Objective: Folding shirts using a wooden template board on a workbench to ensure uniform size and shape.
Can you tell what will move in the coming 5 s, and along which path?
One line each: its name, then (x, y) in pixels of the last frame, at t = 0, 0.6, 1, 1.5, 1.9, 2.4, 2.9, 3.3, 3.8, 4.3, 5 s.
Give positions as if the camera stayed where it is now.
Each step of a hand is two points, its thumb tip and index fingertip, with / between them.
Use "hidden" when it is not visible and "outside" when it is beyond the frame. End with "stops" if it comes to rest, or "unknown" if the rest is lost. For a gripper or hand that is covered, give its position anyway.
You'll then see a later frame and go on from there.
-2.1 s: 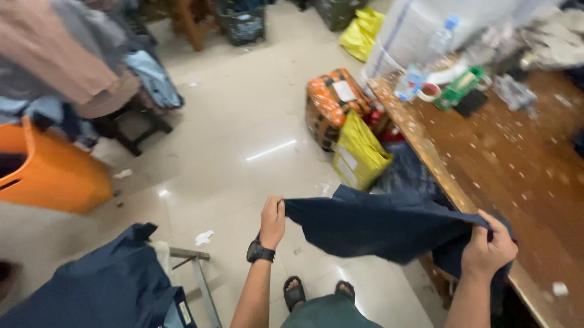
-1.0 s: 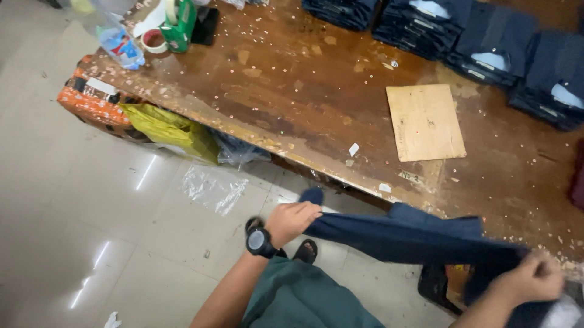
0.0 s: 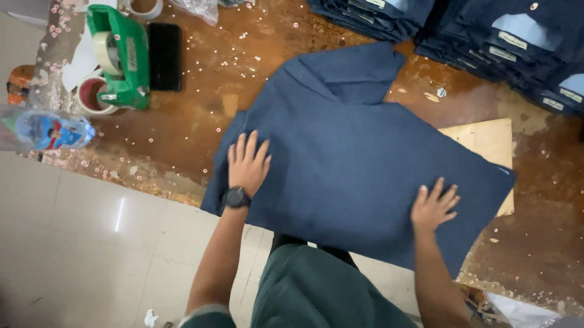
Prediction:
navy shirt with patterned placket: (351, 159) (394, 161) (394, 162) (387, 170) (374, 166) stops
wooden template board: (484, 144) (484, 144) (484, 144) (484, 144) (484, 144) (484, 144) (484, 144) (484, 144) hidden hidden (286, 150)
left hand: (269, 155)/(267, 142) (307, 119)/(304, 103) (306, 138)/(301, 119) (323, 163)/(318, 160) (245, 159)/(239, 160) (277, 168)/(267, 151) (300, 130)/(293, 111) (426, 221)/(432, 206) (450, 216)/(458, 199) (411, 198)/(416, 186) (223, 179)/(217, 163)
right hand: (423, 189)/(441, 180) (440, 180)/(460, 169) (432, 203)/(447, 189) (433, 203)/(446, 189) (433, 205)/(447, 191) (432, 204)/(447, 189) (434, 202)/(447, 187) (474, 200)/(484, 188) (523, 193)/(526, 195) unknown

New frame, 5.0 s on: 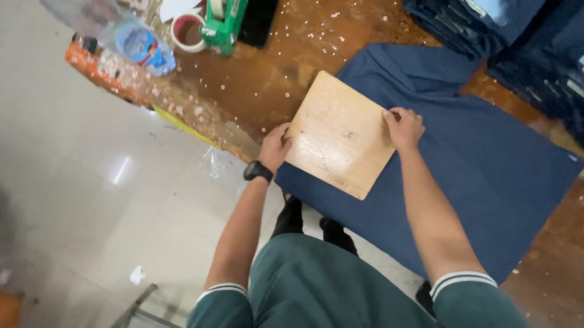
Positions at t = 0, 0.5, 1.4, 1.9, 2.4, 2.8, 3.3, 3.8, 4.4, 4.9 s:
navy shirt with patterned placket: (433, 169) (433, 169) (428, 195) (453, 188) (462, 174) (468, 161) (472, 163) (467, 178) (428, 189) (428, 189)
wooden template board: (339, 135) (347, 129) (335, 112) stops
left hand: (292, 138)/(290, 123) (295, 127)/(295, 112) (282, 225)/(282, 221) (351, 130)/(354, 120) (388, 191)/(401, 178) (402, 173)/(404, 163) (417, 51)/(406, 32) (390, 91)/(376, 97) (416, 148)/(421, 130) (421, 190)/(430, 169)
right hand: (384, 117)/(387, 112) (428, 260)/(441, 259) (421, 290)/(403, 277) (546, 293)/(529, 288) (448, 244)/(467, 239) (475, 230)/(488, 223) (563, 164)/(579, 145) (558, 233)/(564, 223) (453, 226)/(468, 211) (446, 233)/(465, 222)

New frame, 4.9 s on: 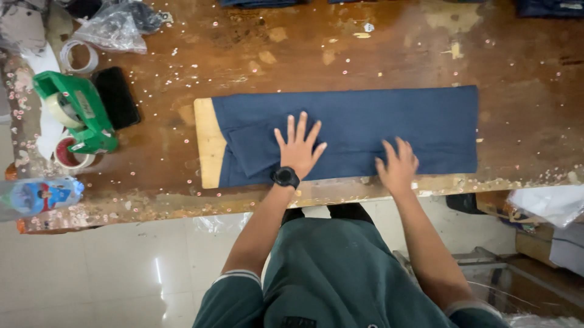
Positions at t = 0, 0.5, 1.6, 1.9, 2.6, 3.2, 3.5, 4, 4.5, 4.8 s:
navy shirt with patterned placket: (347, 135) (347, 135) (342, 139) (358, 137) (330, 148) (338, 145) (336, 143) (346, 145) stops
left hand: (326, 145)/(320, 123) (376, 148)/(368, 131) (478, 171)/(479, 151) (476, 163)/(469, 152) (364, 173)/(354, 174) (411, 154)/(413, 140) (409, 145)/(414, 143) (426, 150)/(429, 149) (412, 149)/(414, 141) (430, 187)/(410, 170)
right hand: (379, 161)/(385, 142) (473, 121)/(486, 107) (468, 102)/(473, 95) (474, 97)/(473, 83) (428, 140)/(415, 138) (427, 127)/(424, 126) (419, 137)/(416, 134) (421, 138)/(419, 139) (448, 142)/(438, 139) (440, 145)/(429, 145)

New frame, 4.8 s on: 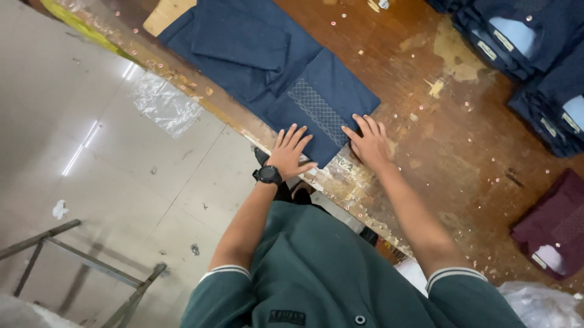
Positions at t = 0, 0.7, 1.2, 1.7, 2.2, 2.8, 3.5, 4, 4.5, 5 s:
navy shirt with patterned placket: (274, 68) (213, 18) (204, 15) outside (222, 20) (235, 18) (235, 18) (235, 18) (238, 18) (247, 50)
wooden template board: (166, 15) (166, 15) outside (217, 23) (247, 81) (244, 83) (319, 153) (363, 98) stops
left hand: (315, 164)/(311, 136) (157, 6)/(179, 24) (150, 22)/(147, 33) (146, 50)/(143, 34) (181, 67)/(179, 66) (165, 58)/(159, 49) outside (194, 20)/(200, 8) (194, 35)/(184, 30) (207, 45)/(209, 30)
right hand: (354, 139)/(344, 128) outside outside outside (278, 37)/(284, 34) (270, 85)/(269, 86) (322, 183)/(320, 186) (267, 65)/(278, 58) (270, 49)/(277, 50) (266, 79)/(271, 76)

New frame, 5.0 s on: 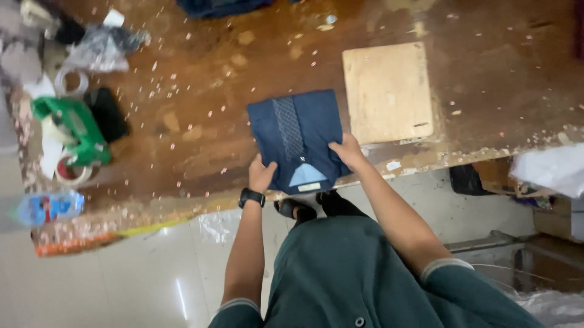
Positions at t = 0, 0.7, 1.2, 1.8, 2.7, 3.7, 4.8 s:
navy shirt with patterned placket: (298, 139) (465, 89) outside outside hidden hidden hidden
navy shirt with patterned placket: outside outside outside outside outside outside (312, 257)
left hand: (277, 162)/(265, 152) (444, 94)/(439, 82) outside outside (407, 199)/(400, 192) outside outside
right hand: (330, 144)/(328, 139) (493, 90)/(491, 88) outside outside (407, 181)/(397, 178) outside (397, 220)/(393, 219)

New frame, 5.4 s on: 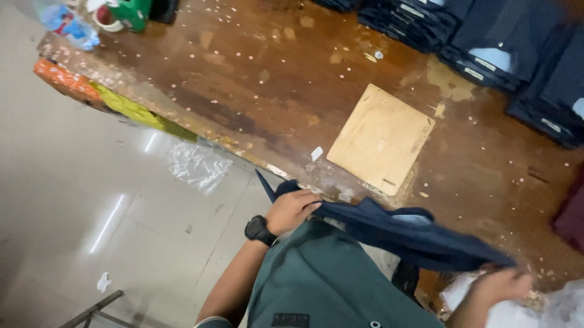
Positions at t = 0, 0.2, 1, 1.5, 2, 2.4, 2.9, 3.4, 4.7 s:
navy shirt with patterned placket: (397, 232) (432, 189) (314, 96) (324, 102) (322, 108) (322, 108) (322, 108) (322, 108) (317, 104)
left hand: (317, 203)/(320, 200) (303, 176)/(304, 174) (244, 70)/(245, 56) (264, 48)/(261, 30) (365, 125)/(369, 115) (386, 160)/(395, 150) (388, 161)/(399, 152) (387, 160)/(400, 151) (378, 154)/(392, 148)
right hand: (514, 268)/(517, 263) (554, 148)/(559, 133) (356, 130)/(371, 123) (348, 127)/(363, 118) (423, 160)/(424, 166) (438, 156)/(436, 158) (425, 162)/(426, 169) (469, 187)/(486, 184) (402, 159)/(409, 149)

